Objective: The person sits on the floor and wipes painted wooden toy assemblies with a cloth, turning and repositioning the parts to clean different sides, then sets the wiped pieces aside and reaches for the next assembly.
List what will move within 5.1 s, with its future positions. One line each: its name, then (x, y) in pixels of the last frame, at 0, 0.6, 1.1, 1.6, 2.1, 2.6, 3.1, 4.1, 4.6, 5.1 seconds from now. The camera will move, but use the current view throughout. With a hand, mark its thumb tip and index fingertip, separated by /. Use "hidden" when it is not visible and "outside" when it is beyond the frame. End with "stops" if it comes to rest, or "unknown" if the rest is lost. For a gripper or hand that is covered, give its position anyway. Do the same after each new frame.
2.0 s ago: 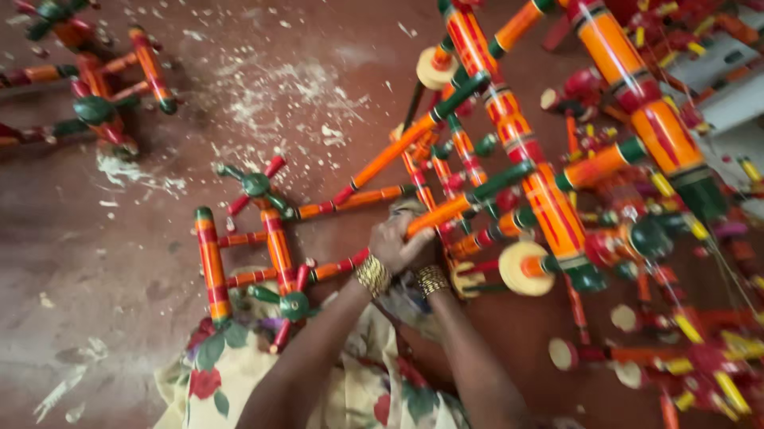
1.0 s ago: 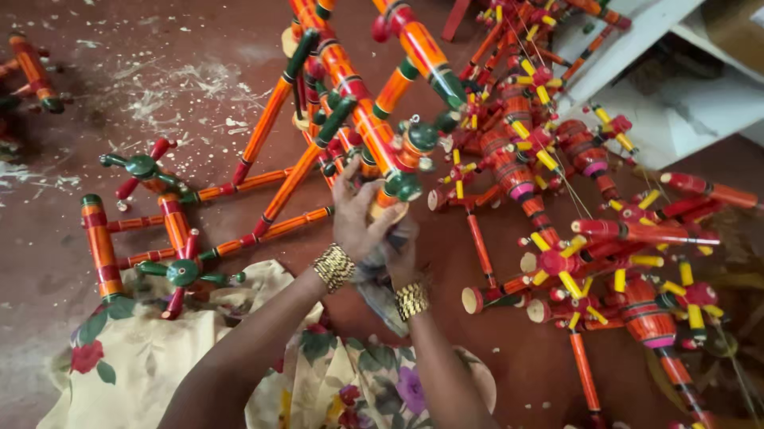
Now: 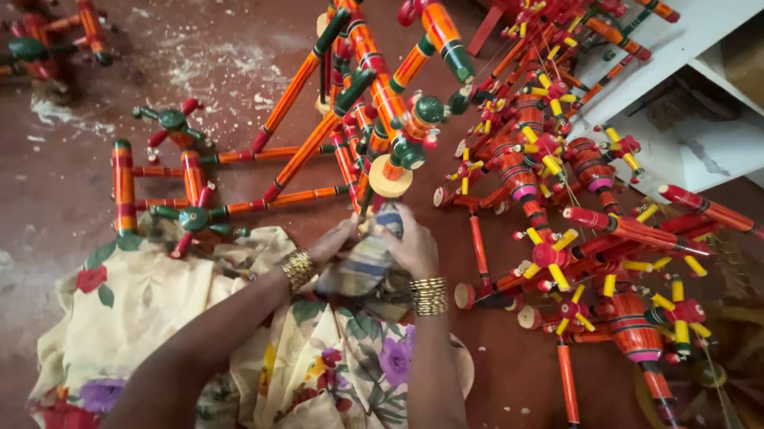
checked grey and cream cloth: (364, 256) (353, 222) (353, 240) (364, 248) (381, 247) (367, 250) (367, 253) (364, 263) (365, 255) (354, 256)
left hand: (360, 211)/(379, 223) (359, 172)/(363, 151) (358, 227)/(351, 212) (367, 249)/(371, 233) (395, 192)/(385, 146) (412, 185)/(404, 144) (414, 182)/(408, 146) (416, 185)/(400, 151) (398, 188)/(393, 156) (405, 186)/(397, 154)
right hand: (382, 231)/(396, 209) (410, 193)/(416, 168) (392, 197)/(385, 192) (394, 238)/(385, 223) (433, 202)/(439, 192) (401, 208)/(400, 187) (405, 206)/(405, 192) (374, 212)/(408, 198) (399, 219)/(409, 205) (377, 207)/(384, 198)

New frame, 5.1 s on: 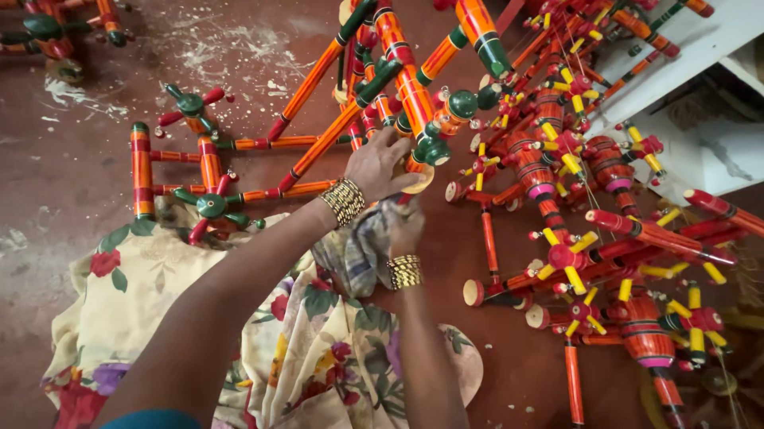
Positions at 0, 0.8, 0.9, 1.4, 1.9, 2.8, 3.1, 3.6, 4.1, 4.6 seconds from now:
orange and green wooden toy walker: (353, 110) (356, 111) (358, 109) (358, 107) (359, 108) (361, 107) (360, 107) (362, 109) (363, 111) (376, 108)
checked grey and cream cloth: (364, 248) (358, 254) (359, 253) (371, 235) (363, 231) (396, 230) (388, 238) (401, 268) (370, 257) (382, 228)
left hand: (420, 180)/(413, 146) (432, 177)/(416, 149) (432, 174)/(416, 142) (361, 183)/(363, 172) (421, 189)/(408, 144) (421, 198)/(404, 135) (421, 194)/(419, 142) (415, 192)/(416, 146) (416, 193)/(413, 146) (423, 144)/(449, 113)
right hand: (388, 200)/(396, 191) (374, 213)/(387, 208) (378, 212)/(389, 204) (426, 205)/(427, 188) (435, 190)/(444, 161) (458, 175)/(467, 159) (439, 163)/(441, 146) (455, 196)/(465, 180) (398, 219)/(405, 203) (438, 177)/(443, 150)

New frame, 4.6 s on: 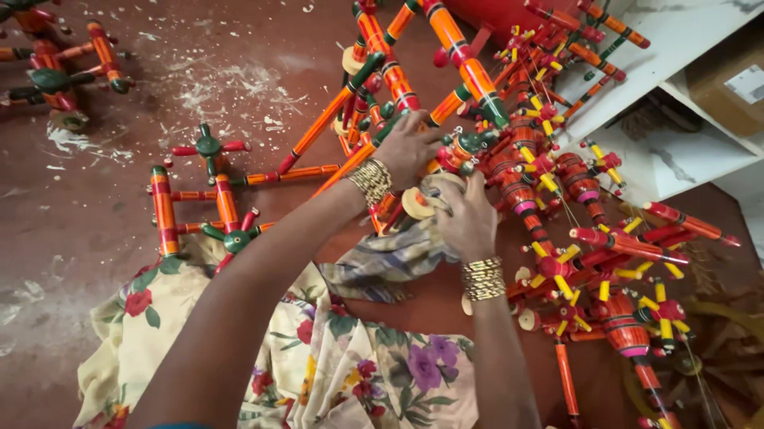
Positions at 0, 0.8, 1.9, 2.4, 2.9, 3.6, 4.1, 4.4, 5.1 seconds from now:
orange and green wooden toy walker: (376, 143) (376, 150) (381, 151) (373, 156) (378, 158) (381, 158) (376, 149) (384, 141) (388, 152)
checked grey and cream cloth: (392, 253) (380, 252) (344, 158) (316, 210) (374, 87) (282, 178) (337, 85) (402, 89) (455, 64)
left hand: (420, 173)/(443, 145) (430, 170)/(455, 148) (402, 132)/(405, 101) (332, 209)/(320, 178) (369, 64)/(371, 27) (299, 172)/(293, 148) (323, 78)/(312, 44) (437, 77)/(426, 63) (471, 92)/(462, 27)
right hand: (438, 204)/(442, 180) (431, 207)/(426, 194) (429, 203)/(441, 189) (424, 204)/(437, 190) (424, 208)/(443, 192) (428, 207)/(441, 193) (421, 201)/(440, 186) (420, 200)/(438, 184) (415, 199)/(431, 186)

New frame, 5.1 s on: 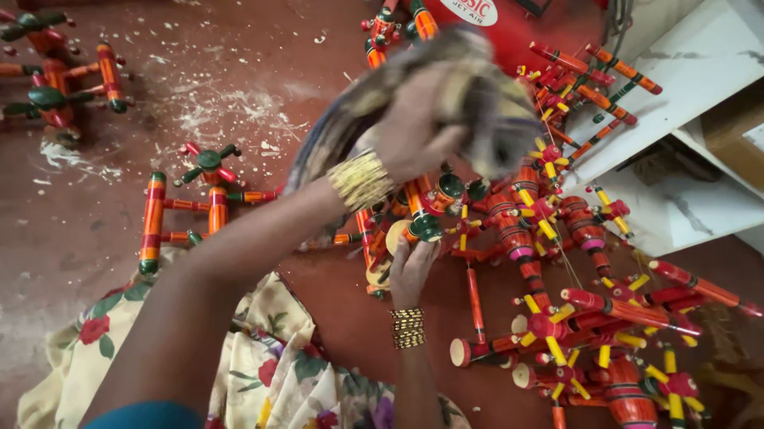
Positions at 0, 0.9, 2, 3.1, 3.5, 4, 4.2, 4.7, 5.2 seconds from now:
orange and green wooden toy walker: (382, 185) (378, 175) (388, 228) (374, 225) (377, 228) (384, 217) (378, 219) (383, 224) (380, 228)
checked grey and cream cloth: (442, 105) (445, 66) (419, 197) (476, 419) (564, 357) (422, 252) (409, 259) (382, 275) (385, 303)
left hand: (458, 134)/(449, 68) (484, 49)/(465, 33) (418, 180)/(420, 161) (445, 412)/(470, 331) (362, 201)/(367, 196) (377, 229)/(366, 227) (366, 226)/(360, 229) (356, 229)/(353, 241) (351, 231)/(344, 244)
right hand: (402, 237)/(421, 224) (401, 241)/(425, 225) (370, 321)/(394, 296) (467, 408)/(500, 378) (572, 363)/(595, 348) (399, 247)/(414, 227) (395, 255)/(405, 235) (376, 287)/(382, 268) (375, 294)/(379, 275)

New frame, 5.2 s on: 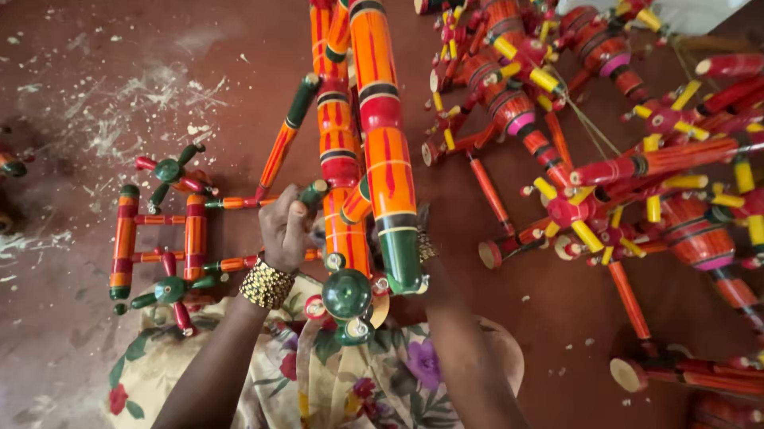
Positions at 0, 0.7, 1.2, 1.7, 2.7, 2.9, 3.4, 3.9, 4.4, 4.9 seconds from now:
orange and green wooden toy walker: (328, 185) (332, 180) (297, 203) (297, 203) (297, 203) (297, 203) (290, 205) (307, 189) (329, 185) (341, 183)
checked grey and cream cloth: (394, 238) (415, 282) (393, 362) (218, 295) (289, 240) (295, 251) (193, 228) (241, 250) (167, 248) (161, 235)
left hand: (301, 202)/(308, 212) (325, 176)/(327, 185) (312, 291)/(335, 268) (199, 295)/(205, 264) (306, 244)/(281, 209) (290, 244)/(293, 221) (108, 253)/(89, 267) (134, 260)/(135, 262) (151, 269)/(153, 256) (155, 272)/(163, 257)
right hand: (382, 232)/(377, 211) (404, 233)/(398, 212) (423, 366)/(421, 355) (279, 383)/(261, 355) (440, 327)/(462, 317) (285, 337)/(308, 280) (210, 222)/(185, 185) (239, 247)/(224, 235) (157, 265)/(141, 258) (166, 251)/(141, 250)

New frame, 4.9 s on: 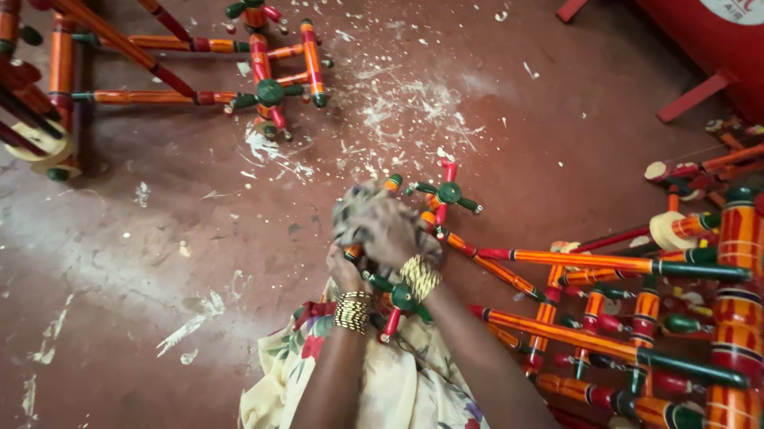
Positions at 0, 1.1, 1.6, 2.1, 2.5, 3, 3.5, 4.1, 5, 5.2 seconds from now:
orange and green wooden toy walker: (609, 316) (625, 322) (618, 348) (622, 320) (617, 314) (618, 315) (615, 302) (618, 287) (572, 243) (566, 228)
checked grey and cream cloth: (372, 220) (496, 266) (608, 262) (460, 289) (458, 356) outside (552, 402) (539, 364) (547, 328) (535, 340)
left hand: (330, 238)/(339, 228) (331, 234)/(338, 224) (338, 228)/(345, 215) (351, 217)/(351, 209) (371, 212)/(346, 205) (496, 369)/(484, 320) (583, 363)/(552, 289) (562, 273)/(566, 253) (494, 303)/(466, 255) (486, 269)/(430, 217)
right hand: (366, 235)/(349, 221) (507, 254)/(505, 224) (619, 266)/(630, 240) (440, 301)/(441, 279) (482, 386)/(469, 354) outside/(622, 408) (571, 358)/(583, 323) (547, 357)/(560, 321) (564, 301)/(586, 268) (552, 321)/(566, 275)

